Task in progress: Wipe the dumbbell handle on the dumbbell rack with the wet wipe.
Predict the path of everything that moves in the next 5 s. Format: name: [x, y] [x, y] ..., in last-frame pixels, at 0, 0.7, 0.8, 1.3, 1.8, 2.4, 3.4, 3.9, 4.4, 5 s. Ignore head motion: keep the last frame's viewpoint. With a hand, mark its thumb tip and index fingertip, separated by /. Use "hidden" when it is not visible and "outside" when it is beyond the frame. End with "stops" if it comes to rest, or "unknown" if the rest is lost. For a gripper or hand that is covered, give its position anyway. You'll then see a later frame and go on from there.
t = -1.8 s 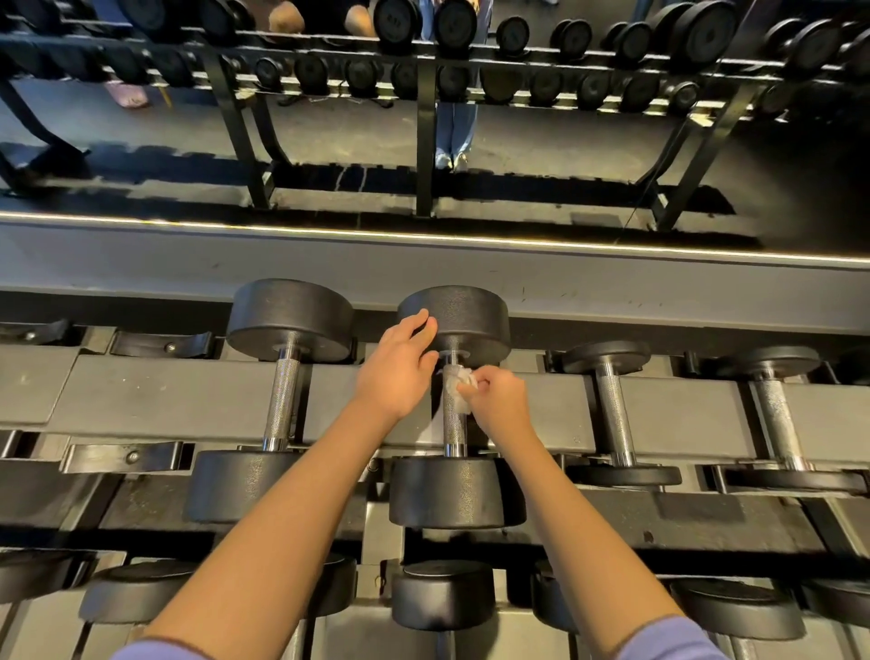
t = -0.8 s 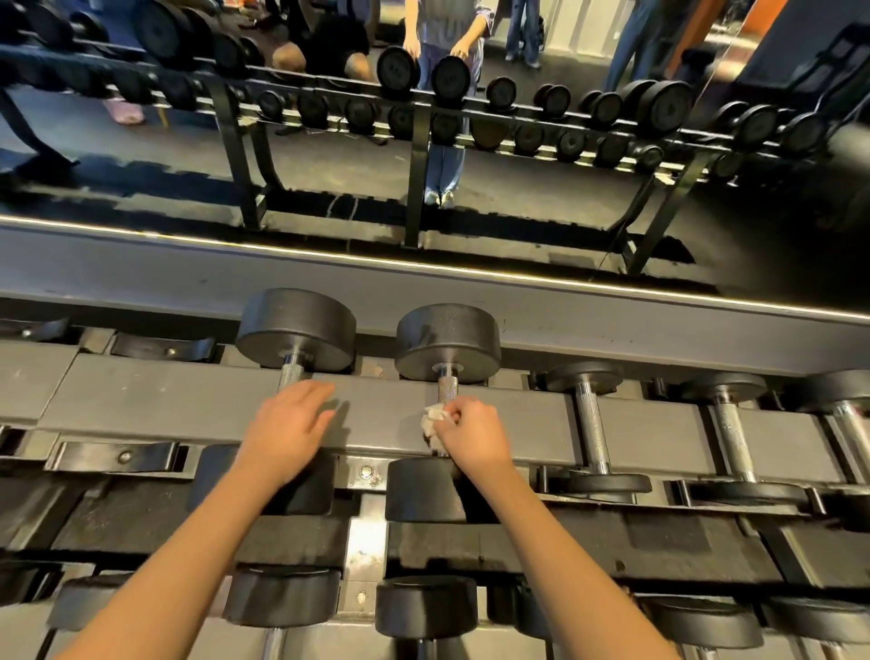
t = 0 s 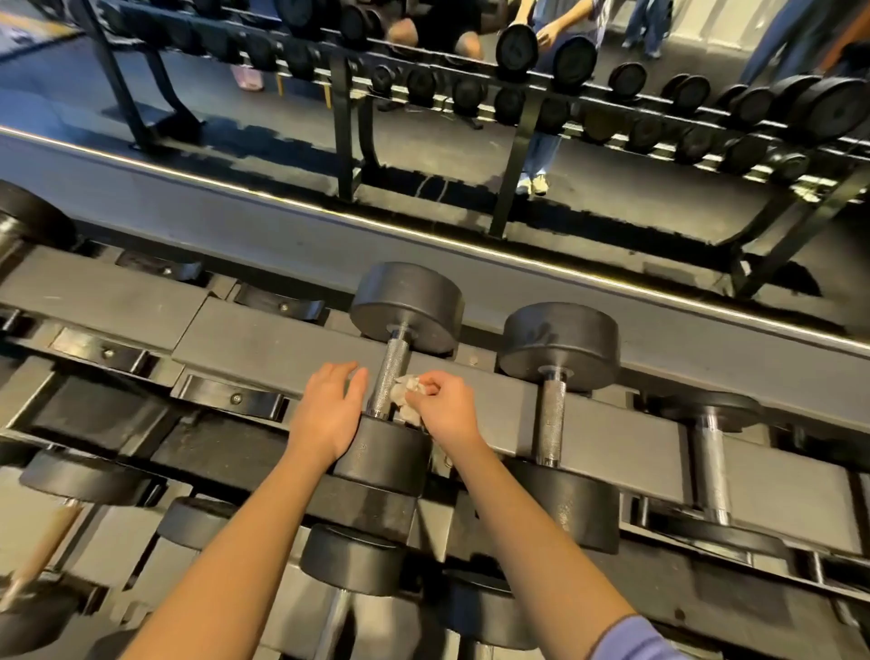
crumpled white wet wipe: [406, 395] [392, 395] [393, 399] [392, 381] [396, 359] [388, 366] [377, 367] [381, 370] [380, 378] [371, 388]
left hand: [360, 370]/[356, 363] [358, 371]/[358, 360] [363, 375]/[366, 364] [341, 366]/[357, 357] [345, 366]/[356, 360] [347, 366]/[358, 358] [373, 347]/[381, 343] [380, 369]/[372, 383] [380, 385]/[372, 392] [371, 392]/[363, 401]
right hand: [405, 392]/[408, 381] [387, 391]/[392, 390] [385, 409]/[392, 405] [393, 379]/[390, 386] [399, 366]/[397, 379] [390, 370]/[386, 368] [394, 377]/[400, 366] [409, 379]/[413, 376] [407, 380]/[393, 393] [411, 382]/[394, 397]

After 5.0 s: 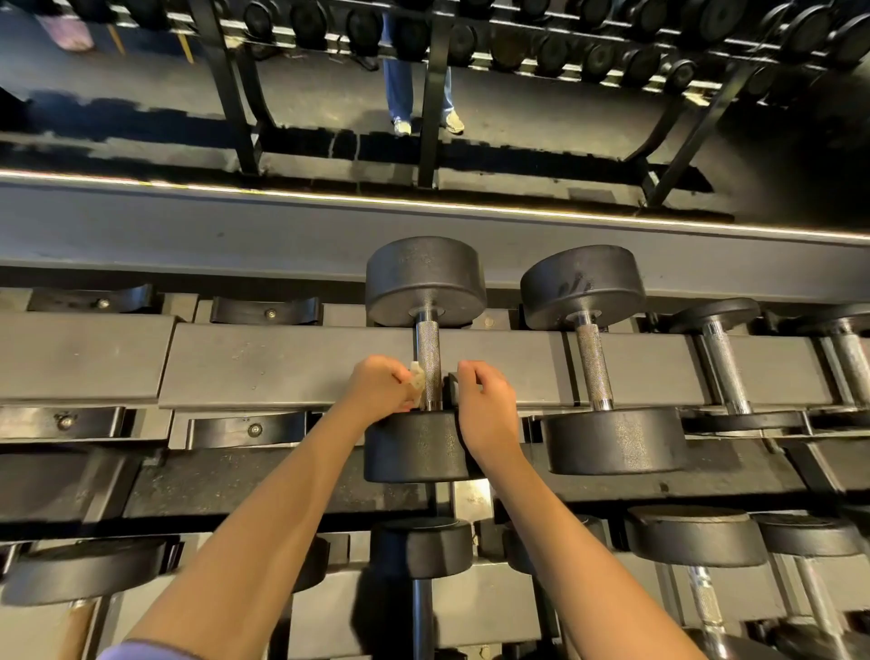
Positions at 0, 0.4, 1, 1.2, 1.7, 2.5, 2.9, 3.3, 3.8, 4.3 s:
crumpled white wet wipe: [416, 380] [422, 380] [428, 390] [441, 389] [545, 588] [568, 593] [559, 582] [559, 587] [563, 597] [566, 600]
left hand: [416, 384]/[414, 396] [423, 376]/[415, 398] [436, 397]/[429, 401] [449, 388]/[447, 391] [546, 586]/[546, 575] [563, 598]/[566, 591] [556, 580]/[558, 579] [560, 586]/[563, 595] [563, 596]/[562, 577] [564, 598]/[567, 616]
right hand: [465, 364]/[450, 383] [467, 363]/[452, 382] [465, 369]/[453, 382] [472, 407]/[468, 387] [592, 600]/[580, 586] outside/[581, 647] outside/[585, 644] outside/[589, 645] stops

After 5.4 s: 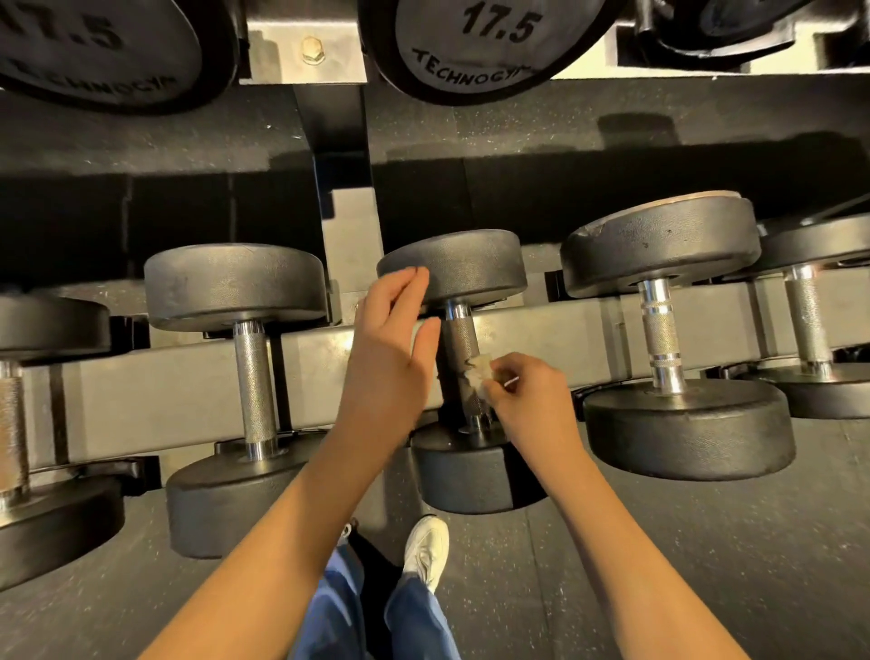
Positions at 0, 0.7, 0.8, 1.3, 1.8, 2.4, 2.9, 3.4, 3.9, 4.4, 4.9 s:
crumpled white wet wipe: [477, 373] [470, 368] [472, 366] [477, 396] [294, 424] [252, 394] [252, 391] [259, 370] [240, 360] [232, 406] [225, 340]
left hand: [428, 317]/[420, 269] [422, 319]/[421, 272] [421, 317]/[422, 271] [413, 336]/[413, 287] [200, 414]/[200, 379] [187, 412]/[192, 386] [189, 412]/[195, 385] [189, 416]/[193, 386] [186, 412]/[195, 384] [217, 404]/[222, 372] [229, 335]/[232, 330]
right hand: [488, 377]/[489, 361] [474, 373]/[475, 366] [474, 362]/[476, 361] [483, 406]/[486, 401] [299, 429]/[300, 400] [254, 391]/[249, 397] [254, 389]/[256, 394] [255, 367]/[259, 368] [240, 358]/[249, 356] [239, 409]/[245, 400] [259, 403]/[291, 376]

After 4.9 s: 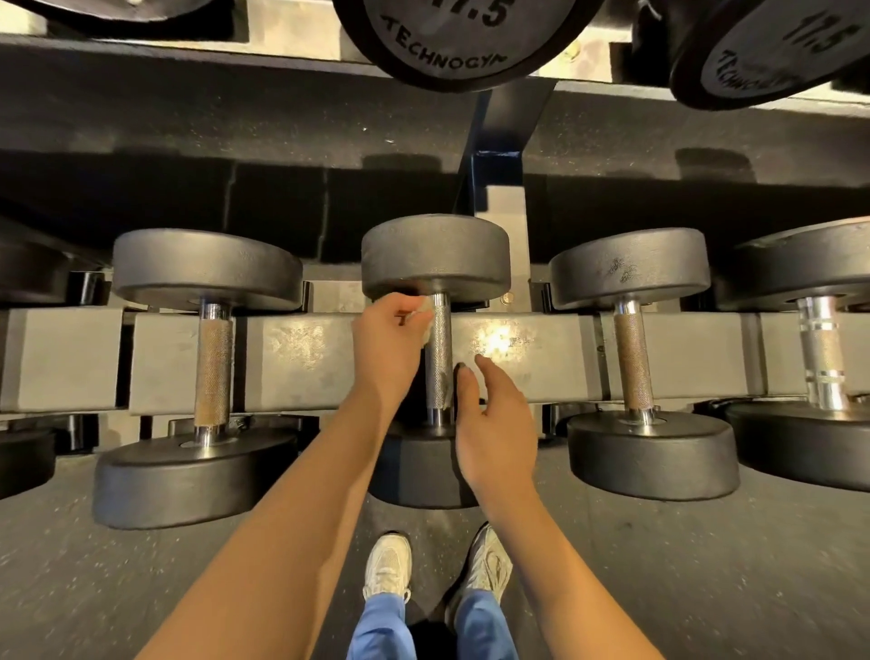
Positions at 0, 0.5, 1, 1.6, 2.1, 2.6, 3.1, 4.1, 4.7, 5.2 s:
crumpled white wet wipe: [424, 309] [426, 324] [427, 350] [349, 375] [204, 326] [196, 332] [202, 340] [194, 370] [208, 343] [217, 338]
left hand: [429, 304]/[431, 300] [431, 316]/[432, 316] [432, 342]/[434, 348] [350, 373]/[347, 374] [201, 321]/[204, 327] [196, 324]/[198, 329] [204, 339]/[201, 343] [199, 351]/[213, 348] [128, 286]/[134, 235] [129, 287]/[136, 237]
right hand: [465, 370]/[477, 350] [476, 369]/[484, 348] [480, 369]/[486, 352] [431, 389]/[425, 397] [228, 384]/[247, 374] [251, 388]/[247, 384] [255, 392]/[235, 402] [185, 364]/[173, 360] [214, 340]/[219, 368] [229, 336]/[221, 354]

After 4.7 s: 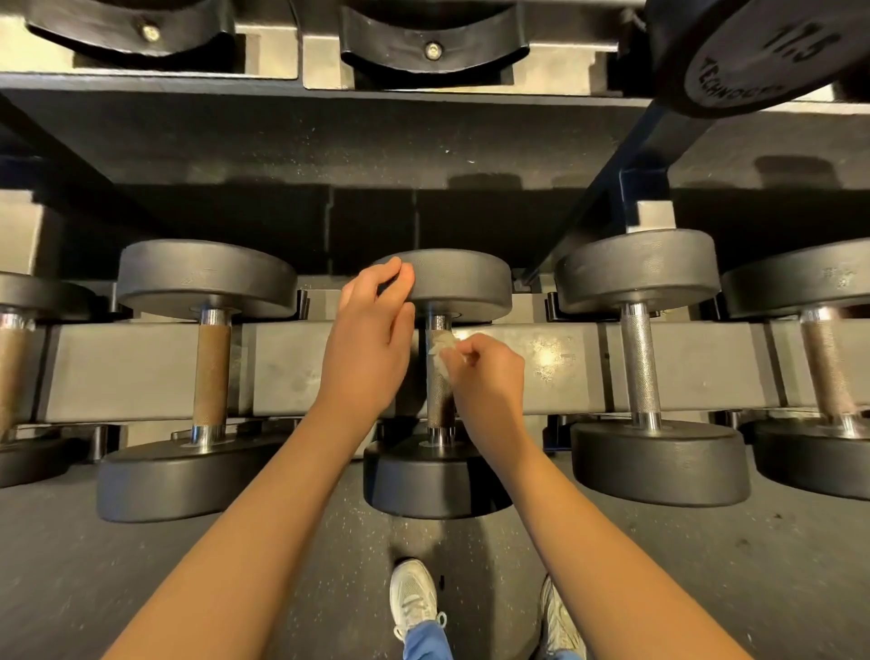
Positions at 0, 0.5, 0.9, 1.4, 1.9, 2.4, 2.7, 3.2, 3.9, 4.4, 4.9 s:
crumpled white wet wipe: [443, 351] [446, 346] [447, 378] [443, 361] [435, 419] [293, 401] [221, 403] [205, 384] [215, 351] [211, 360] [210, 393]
left hand: [405, 299]/[404, 254] [406, 300]/[406, 256] [407, 302]/[407, 257] [406, 302]/[405, 255] [391, 333]/[387, 283] [145, 379]/[150, 364] [124, 378]/[162, 379] [119, 380]/[121, 398] [126, 386]/[118, 400] [123, 389]/[117, 402] [145, 383]/[145, 404]
right hand: [448, 348]/[454, 373] [457, 344]/[450, 361] [453, 376]/[448, 389] [457, 360]/[453, 374] [452, 421]/[449, 436] [298, 398]/[297, 419] [225, 399]/[222, 412] [204, 370]/[209, 383] [213, 348]/[217, 356] [211, 355]/[208, 367] [213, 387]/[212, 389]

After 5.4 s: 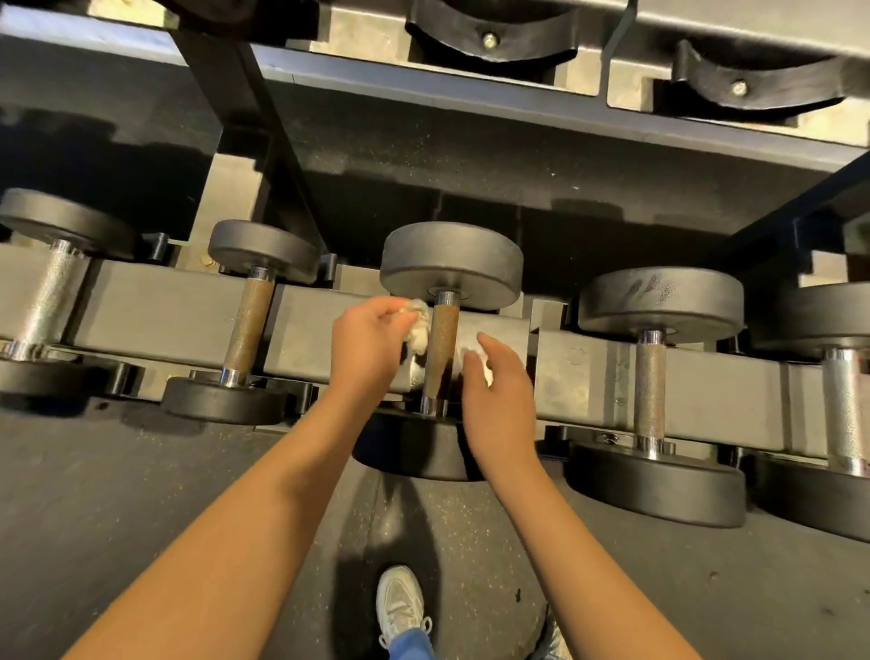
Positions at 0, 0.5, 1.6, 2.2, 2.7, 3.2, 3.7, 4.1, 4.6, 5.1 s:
crumpled white wet wipe: [417, 328] [439, 329] [451, 310] [447, 371] [310, 316] [243, 300] [243, 307] [233, 313] [259, 322] [267, 282]
left hand: [413, 308]/[419, 303] [437, 319]/[435, 326] [442, 304]/[447, 309] [435, 350]/[444, 351] [299, 314]/[309, 327] [233, 307]/[239, 308] [238, 304]/[245, 301] [237, 315]/[238, 310] [226, 345]/[219, 291] [227, 343]/[218, 289]
right hand: [473, 352]/[470, 333] [472, 360]/[470, 346] [477, 364]/[462, 358] [479, 367]/[465, 358] [382, 337]/[378, 346] [266, 351]/[269, 354] [257, 352]/[275, 350] [237, 310]/[212, 305] [254, 313]/[256, 310] [267, 287]/[258, 279]

